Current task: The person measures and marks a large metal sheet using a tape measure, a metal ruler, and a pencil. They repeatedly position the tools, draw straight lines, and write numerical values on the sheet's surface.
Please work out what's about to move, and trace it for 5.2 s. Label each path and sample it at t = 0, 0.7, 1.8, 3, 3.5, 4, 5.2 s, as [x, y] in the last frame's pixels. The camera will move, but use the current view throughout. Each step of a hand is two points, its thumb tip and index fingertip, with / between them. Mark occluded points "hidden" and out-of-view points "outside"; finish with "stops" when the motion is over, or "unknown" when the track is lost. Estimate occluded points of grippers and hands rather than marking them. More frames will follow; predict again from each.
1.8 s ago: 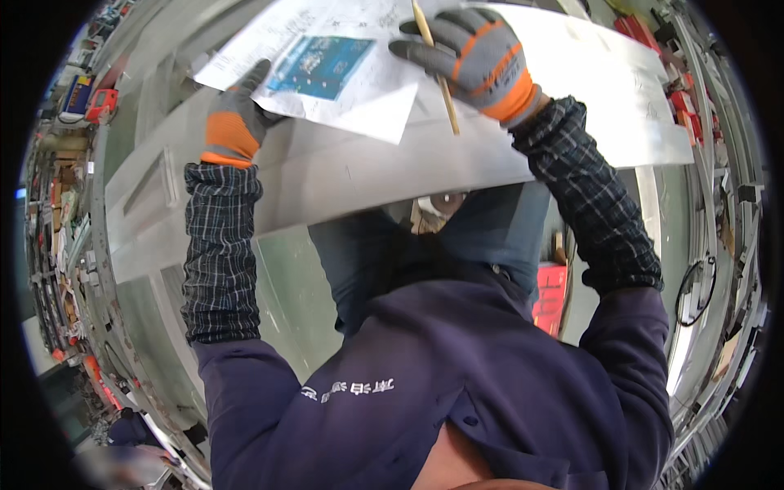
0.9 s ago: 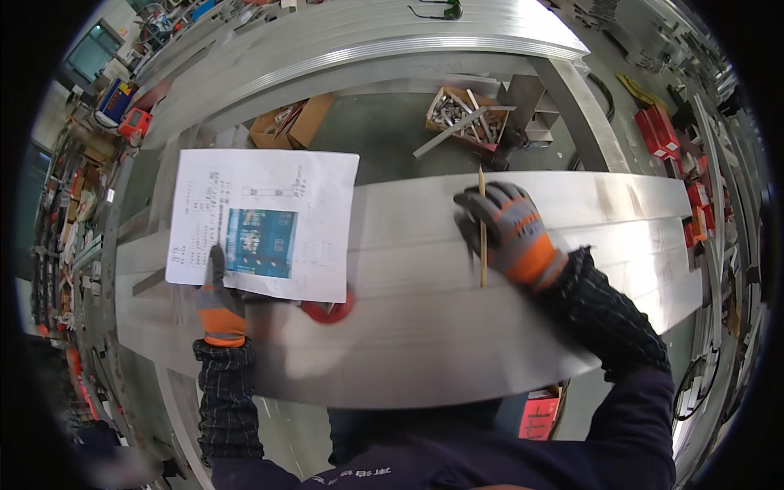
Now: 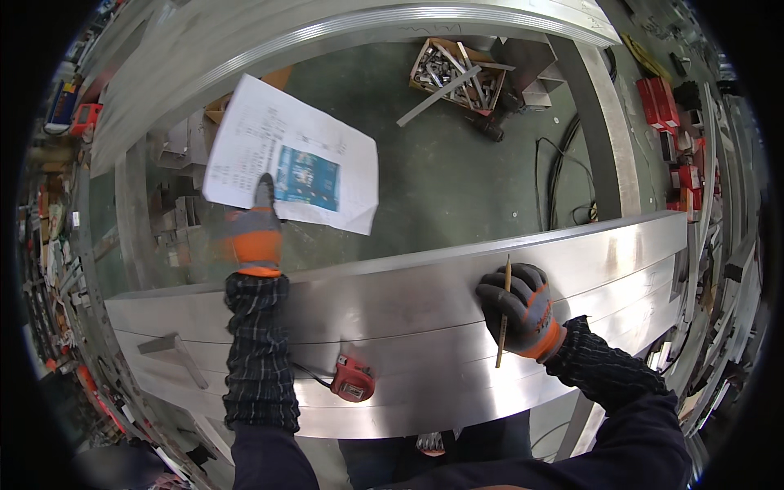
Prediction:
printed paper sheet with blue picture: [292, 159] [301, 166] [371, 110] [551, 41] [545, 16] outside outside
wooden pencil: [503, 311] [477, 222] [512, 125] hidden hidden [588, 31] [601, 225]
left hand: [264, 195]/[251, 177] [272, 233]/[254, 198] [191, 365]/[166, 363] outside outside outside [356, 274]/[346, 247]
right hand: [492, 301]/[484, 291] [453, 216]/[458, 178] [464, 132]/[460, 128] [597, 78]/[593, 80] [585, 38]/[580, 40] [569, 12]/[560, 6] [588, 220]/[597, 206]

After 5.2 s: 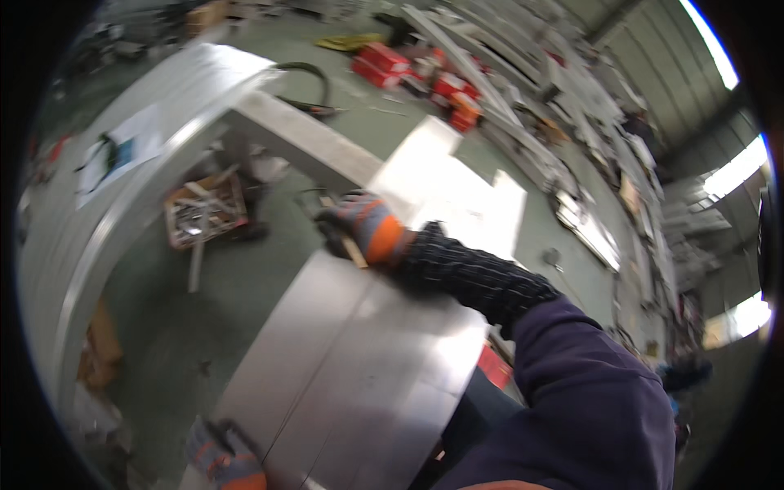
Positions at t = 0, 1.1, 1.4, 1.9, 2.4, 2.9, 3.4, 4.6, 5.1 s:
wooden pencil: [344, 233] [460, 324] [457, 312] [461, 312] [458, 314] [468, 315] [506, 227] [505, 159] [426, 139]
metal L-shaped square ruler: hidden hidden hidden hidden hidden [196, 199] [379, 170] [413, 184] [424, 181]
left hand: [223, 431]/[199, 419] outside outside unknown
right hand: [328, 242]/[327, 224] [444, 315]/[434, 307] [438, 303]/[429, 291] [448, 310]/[443, 303] [444, 312]/[437, 305] [456, 318]/[452, 307] [494, 229]/[499, 200] [502, 152]/[480, 144] [416, 138]/[408, 138]

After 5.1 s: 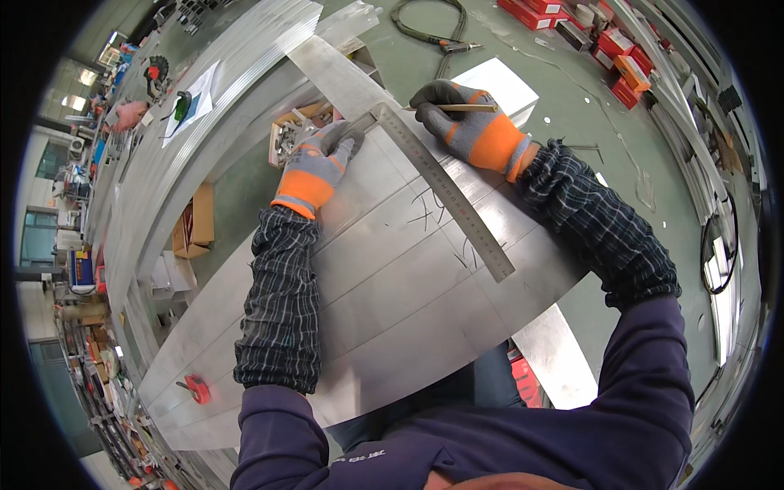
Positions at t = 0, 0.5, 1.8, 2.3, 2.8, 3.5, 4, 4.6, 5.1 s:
wooden pencil: [451, 108] [442, 114] [606, 289] [657, 321] [616, 351] [600, 328] [589, 314] [560, 284] [561, 283]
metal L-shaped square ruler: [439, 181] [436, 182] [447, 191] [442, 415] [565, 419] [579, 358] [585, 347] [566, 325] [566, 319]
left hand: [350, 142]/[346, 127] [349, 140]/[344, 126] [343, 132]/[338, 116] [302, 295]/[270, 273] [492, 365]/[493, 355] [495, 357]/[502, 348] stops
right hand: [422, 108]/[417, 106] [417, 117]/[414, 114] [588, 274]/[577, 256] [653, 305]/[645, 282] [606, 337]/[600, 317] [587, 317]/[580, 296] [568, 304]/[561, 288] [540, 277]/[530, 266] [542, 277]/[530, 265]

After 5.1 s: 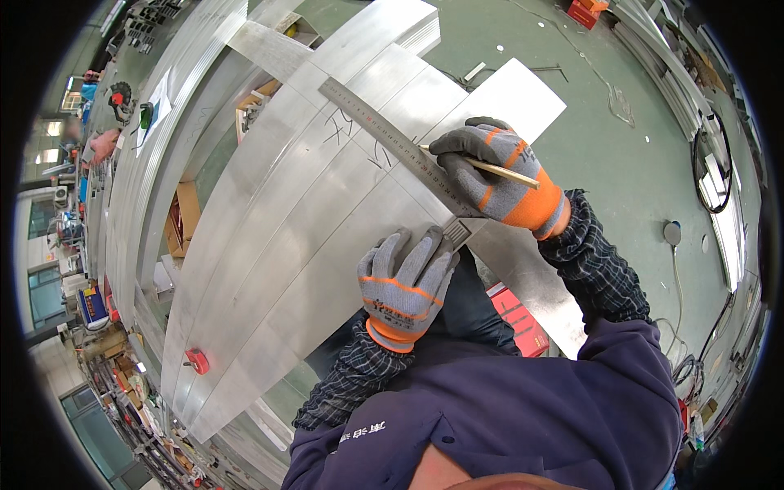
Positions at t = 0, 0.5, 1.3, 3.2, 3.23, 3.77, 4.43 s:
wooden pencil: [481, 164] [482, 163] [499, 180] [553, 262] [554, 262] [510, 250] [238, 364]
metal L-shaped square ruler: [401, 147] [398, 147] [398, 146] [207, 292] [202, 298] [216, 338] [189, 406]
left hand: [443, 264]/[443, 249] [442, 267]/[444, 249] [444, 264]/[445, 246] [225, 389]/[207, 359] [226, 387]/[207, 358] [237, 391]/[238, 373] [223, 442]/[218, 421]
right hand: [456, 160]/[440, 151] [456, 159]/[440, 150] [469, 175]/[455, 169] [529, 238]/[523, 202] [529, 238]/[522, 202] [482, 235]/[464, 187] [220, 357]/[204, 343]

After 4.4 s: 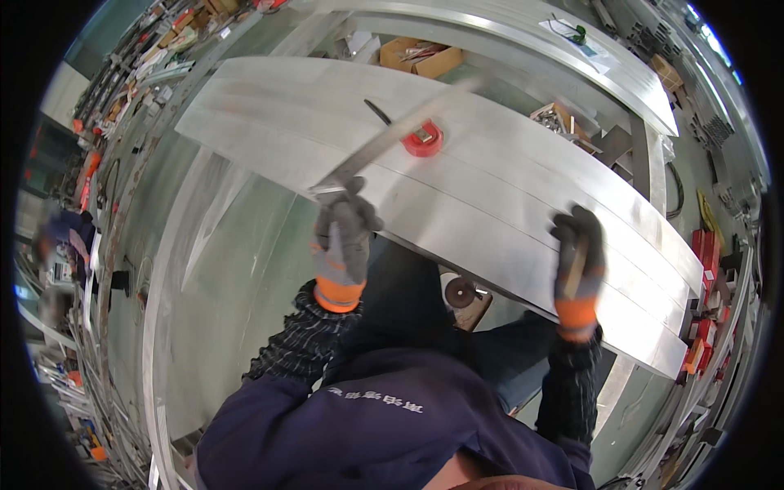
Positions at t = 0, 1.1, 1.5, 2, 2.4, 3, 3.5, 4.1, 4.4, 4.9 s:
wooden pencil: [576, 263] [571, 233] [538, 254] [385, 243] [387, 244] [393, 244] [408, 223] [409, 218] [410, 219] [405, 229]
red tape measure: [423, 140] [570, 227] [558, 224] [564, 228] stops
metal L-shaped square ruler: [392, 136] [402, 176] stops
left hand: [341, 210]/[359, 186] [348, 237]/[359, 212] [351, 238]/[359, 213] [348, 237]/[360, 212] [345, 236]/[368, 217] [345, 237]/[373, 218] [344, 238]/[373, 219] [346, 237]/[370, 220] [351, 238]/[368, 223] [348, 237]/[373, 218]
right hand: [567, 234]/[574, 210] [553, 219]/[590, 213] [520, 230]/[561, 224] [371, 248]/[373, 221] [368, 246]/[374, 222] [374, 240]/[386, 215] [401, 216]/[405, 197] [399, 214]/[404, 193] [402, 216]/[406, 194] [394, 222]/[398, 206]

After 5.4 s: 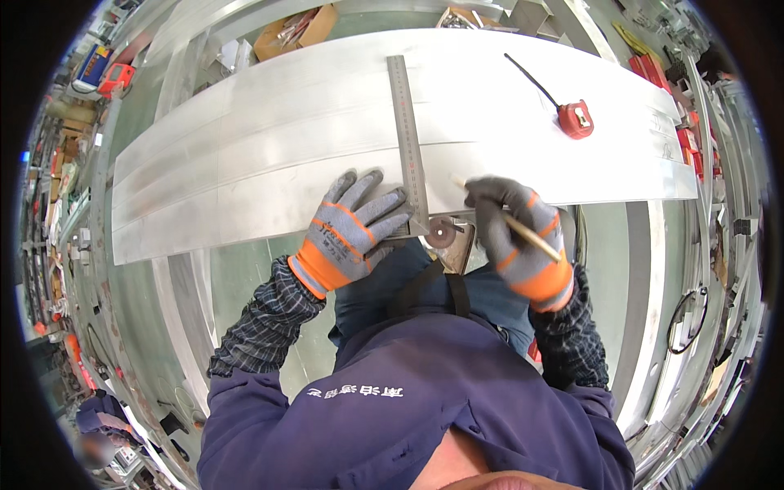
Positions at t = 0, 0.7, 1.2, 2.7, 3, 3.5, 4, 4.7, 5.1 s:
wooden pencil: [508, 220] [440, 74] [442, 71] [510, 103] [507, 101] [430, 42] [431, 46] [486, 67] [504, 100]
metal L-shaped square ruler: [409, 145] [410, 145] [411, 146] [399, 103] [403, 104] [408, 101] [409, 101] [411, 101] [415, 68]
left hand: [389, 246]/[408, 210] [398, 251]/[407, 218] [397, 251]/[408, 217] [370, 33]/[365, 23] [369, 33]/[368, 23] [376, 32]/[372, 24] [376, 32]/[373, 23] [380, 32]/[373, 21] [356, 16]/[346, 4]
right hand: [481, 206]/[475, 185] [422, 75]/[418, 65] [424, 72]/[421, 60] [494, 95]/[493, 81] [489, 91]/[488, 76] [415, 41]/[416, 33] [415, 46]/[414, 41] [469, 63]/[462, 53] [489, 89]/[483, 74]

